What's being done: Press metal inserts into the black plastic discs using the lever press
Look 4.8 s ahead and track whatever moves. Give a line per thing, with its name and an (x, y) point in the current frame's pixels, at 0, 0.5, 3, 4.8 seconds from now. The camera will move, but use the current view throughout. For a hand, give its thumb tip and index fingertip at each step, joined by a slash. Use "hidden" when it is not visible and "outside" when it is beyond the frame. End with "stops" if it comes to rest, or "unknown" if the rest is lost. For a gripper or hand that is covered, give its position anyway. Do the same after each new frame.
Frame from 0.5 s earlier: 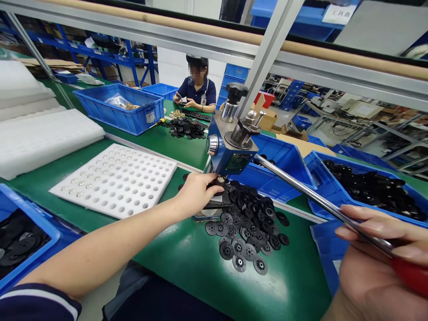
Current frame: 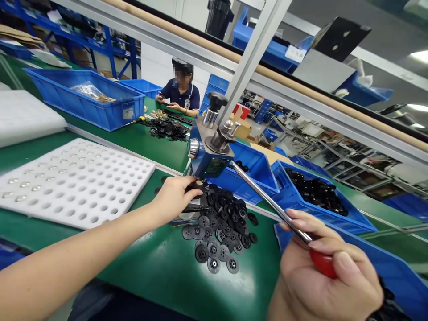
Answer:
black disc assembly with metal insert: (197, 184) (191, 184) (196, 184) (151, 248)
steel press lever with red knob: (281, 214) (256, 213) (245, 210) (262, 145)
left hand: (194, 188)/(195, 188) (197, 189)/(194, 187) (201, 189)/(195, 191) (153, 251)/(146, 251)
right hand: (320, 248)/(301, 247) (301, 258)/(281, 251) (259, 239)/(252, 234) unknown

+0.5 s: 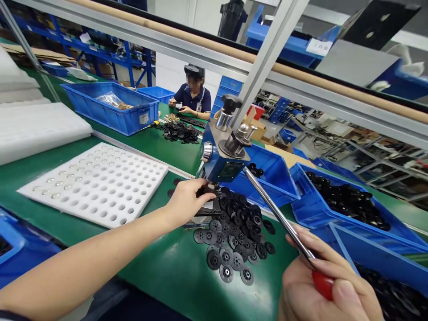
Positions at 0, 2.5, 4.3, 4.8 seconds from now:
black disc assembly with metal insert: (209, 187) (215, 187) (171, 248) (169, 236)
steel press lever with red knob: (284, 223) (269, 218) (291, 145) (291, 145)
left hand: (215, 193)/(213, 190) (220, 192)/(214, 195) (173, 250)/(166, 250) (164, 240)/(168, 234)
right hand: (350, 285)/(320, 272) (288, 253)/(279, 246) unknown

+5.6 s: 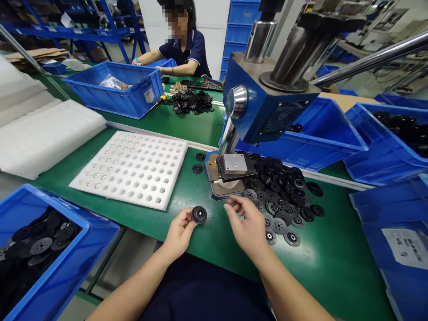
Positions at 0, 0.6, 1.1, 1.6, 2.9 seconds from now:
black disc assembly with metal insert: (199, 215) (203, 219) (206, 220) (202, 217) (210, 233)
left hand: (197, 218)/(199, 213) (199, 222)/(204, 217) (200, 222)/(205, 216) (201, 217)/(206, 217) (209, 235)/(211, 232)
right hand: (228, 205)/(229, 196) (221, 216)/(215, 219) (220, 217)/(213, 219) (220, 226)/(216, 229) (206, 242)/(208, 221)

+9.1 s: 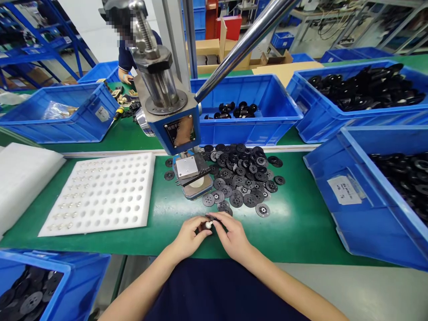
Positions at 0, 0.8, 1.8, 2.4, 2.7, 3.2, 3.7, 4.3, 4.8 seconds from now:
cylindrical metal insert: (208, 226) (206, 220) (189, 215) (188, 219) (196, 224) hidden hidden hidden hidden
flat black plastic disc: (214, 218) (206, 221) (189, 215) (188, 219) (196, 224) (195, 226) (196, 227) (192, 226) (196, 221)
black plastic disc with hub: hidden hidden (213, 223) (213, 223) (212, 216) (200, 226) (200, 227) (195, 227) (200, 219)
left hand: (210, 229)/(211, 224) (207, 225)/(207, 223) (195, 218)/(196, 218) (197, 220)/(198, 215) (200, 224)/(201, 228) (201, 227)/(203, 227) (201, 229)/(203, 229) (198, 226)/(201, 225) (196, 225)/(197, 220)
right hand: (215, 222)/(207, 214) (248, 189)/(244, 179) (211, 231)/(205, 214) (209, 228)/(208, 215) (208, 224)/(208, 210) (197, 232)/(195, 220) (196, 233)/(195, 222) (192, 232)/(192, 222) (198, 223)/(195, 211)

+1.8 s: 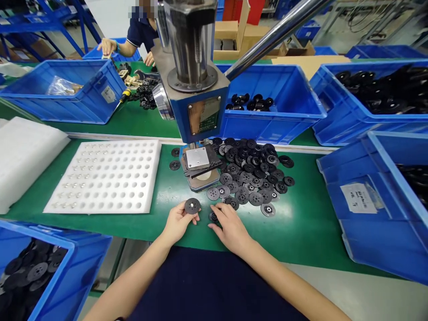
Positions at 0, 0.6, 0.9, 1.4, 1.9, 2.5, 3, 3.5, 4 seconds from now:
cylindrical metal insert: (192, 206) (191, 210) (199, 216) hidden hidden hidden hidden (196, 213) (174, 154)
flat black plastic disc: (193, 206) (191, 210) (199, 216) (198, 218) (199, 219) (195, 218) (199, 213) (204, 210) (183, 161)
black plastic disc with hub: (215, 217) (215, 216) (215, 210) (202, 218) (203, 219) (198, 219) (203, 211) (210, 208) (187, 162)
left hand: (198, 210)/(198, 210) (200, 212)/(201, 208) (202, 217)/(203, 220) (204, 219)/(205, 219) (204, 221)/(205, 221) (201, 219)/(203, 218) (198, 217)/(200, 212) (202, 218)/(201, 211) (184, 158)/(176, 152)
right hand: (212, 223)/(208, 207) (211, 220)/(210, 208) (211, 217)/(212, 204) (199, 224)/(199, 212) (199, 225)/(198, 214) (194, 224)/(195, 214) (201, 215)/(199, 204) (220, 208)/(211, 204) (215, 213)/(210, 209)

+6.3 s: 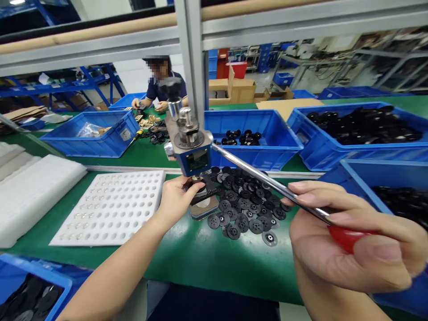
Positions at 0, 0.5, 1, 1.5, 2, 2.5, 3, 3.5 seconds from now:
steel press lever with red knob: hidden (255, 191) (241, 190) (244, 184) (238, 186) (236, 188) (312, 167) (268, 86)
cylindrical metal insert: (195, 180) (192, 180) (191, 180) (194, 178) (195, 180) (193, 180) (181, 202) (193, 241)
flat black plastic disc: (197, 185) (194, 185) (193, 185) (196, 183) (197, 184) (196, 185) (191, 205) (192, 241)
black plastic disc with hub: (199, 189) (195, 189) (194, 188) (198, 186) (198, 188) (197, 188) (195, 206) (195, 241)
left hand: (202, 182)/(201, 181) (200, 182)/(196, 178) (198, 184)/(193, 180) (202, 181)/(197, 179) (203, 180)/(196, 178) (202, 181)/(193, 182) (193, 196)/(188, 198) (188, 238)/(193, 235)

